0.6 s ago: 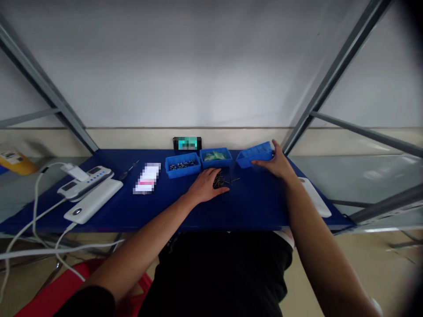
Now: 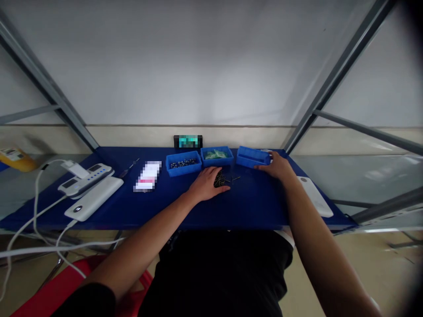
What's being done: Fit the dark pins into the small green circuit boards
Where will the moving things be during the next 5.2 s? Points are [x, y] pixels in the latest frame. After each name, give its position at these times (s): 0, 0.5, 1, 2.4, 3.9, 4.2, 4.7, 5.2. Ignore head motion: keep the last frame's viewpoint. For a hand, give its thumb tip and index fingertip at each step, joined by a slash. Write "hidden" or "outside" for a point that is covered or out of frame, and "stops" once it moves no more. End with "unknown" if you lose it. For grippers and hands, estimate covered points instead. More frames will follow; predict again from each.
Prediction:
blue plastic bin: [183, 164] [183, 164] [184, 163] [238, 163] [234, 164] [234, 164] [238, 159] hidden
pile of small silvery metal parts: [183, 163] [183, 163] hidden [235, 165] hidden [227, 179] [229, 175] [230, 177]
left hand: [230, 188]/[224, 168] [231, 187]/[224, 166] [208, 160]/[203, 147] [237, 183]/[224, 152] [240, 191]/[229, 163] stops
right hand: [255, 167]/[268, 153] [254, 165]/[260, 159] [252, 155]/[255, 149] [252, 167]/[248, 148] [233, 163]/[238, 140] [231, 164]/[237, 139] [236, 160]/[242, 136] unknown

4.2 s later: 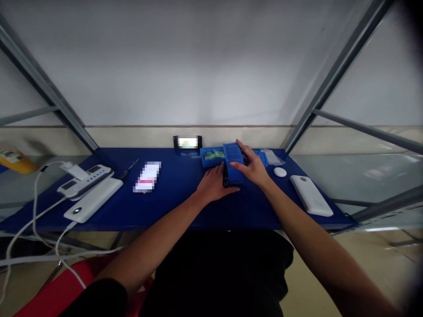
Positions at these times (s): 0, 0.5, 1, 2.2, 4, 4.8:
blue plastic bin: [233, 164] [238, 159] hidden [184, 159] stops
bagged green circuit boards: [214, 155] [214, 155] [214, 155] [214, 155] hidden [229, 144]
left hand: [240, 190]/[229, 165] [240, 189]/[228, 162] [240, 187]/[229, 162] [188, 168]/[193, 163] [205, 165]/[206, 162] [205, 165]/[207, 163]

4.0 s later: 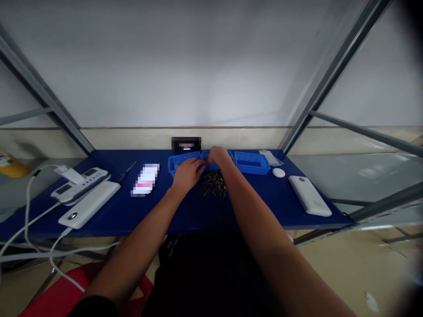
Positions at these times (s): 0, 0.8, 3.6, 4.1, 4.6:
bagged green circuit boards: hidden [229, 146] [247, 184] stops

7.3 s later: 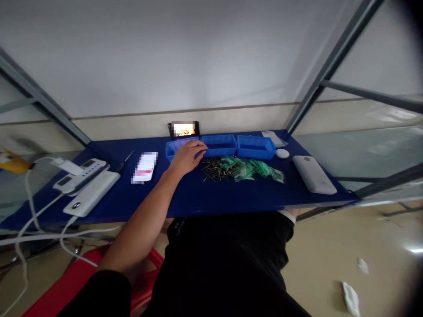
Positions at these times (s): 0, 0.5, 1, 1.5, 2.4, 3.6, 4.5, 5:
left hand: [205, 152]/[210, 151] [205, 152]/[210, 150] [204, 148]/[207, 147] [203, 147]/[206, 147] [212, 150]/[216, 148] [214, 149]/[217, 144] [216, 151]/[214, 136] [213, 150]/[220, 141]

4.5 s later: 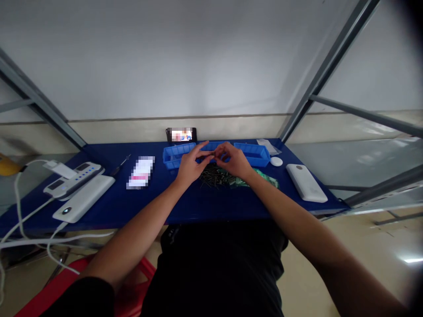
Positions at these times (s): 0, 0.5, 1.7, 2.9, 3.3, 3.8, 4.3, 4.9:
single dark pin: [214, 154] [213, 152] [214, 156] [226, 141] [226, 142] [215, 151] stops
left hand: [212, 157]/[210, 143] [210, 157]/[216, 148] [212, 158]/[212, 154] [211, 159]/[215, 159] [218, 172]/[220, 170] [213, 161]/[213, 154] [213, 158]/[212, 144] [211, 156]/[211, 150]
right hand: [215, 160]/[214, 152] [216, 154]/[217, 152] [214, 158]/[214, 158] [229, 144]/[224, 142] [228, 145]/[225, 143] [219, 155]/[216, 152] stops

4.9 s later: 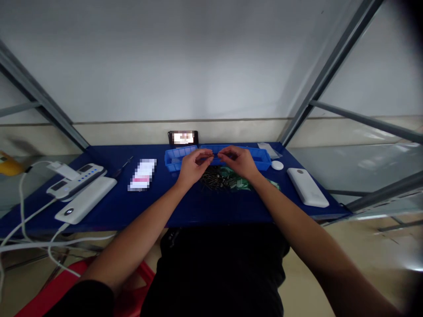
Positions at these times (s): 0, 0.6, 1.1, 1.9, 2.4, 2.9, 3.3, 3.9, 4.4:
single dark pin: [215, 154] [216, 159] [219, 154] [214, 159] [216, 158] [217, 156] [225, 150] [227, 144] [227, 148]
right hand: [219, 156]/[219, 156] [218, 162]/[219, 161] [221, 155]/[221, 153] [217, 163]/[214, 161] [218, 160]/[218, 160] [219, 158]/[223, 157] [224, 152]/[228, 151] [229, 150]/[227, 149] [229, 150]/[227, 149]

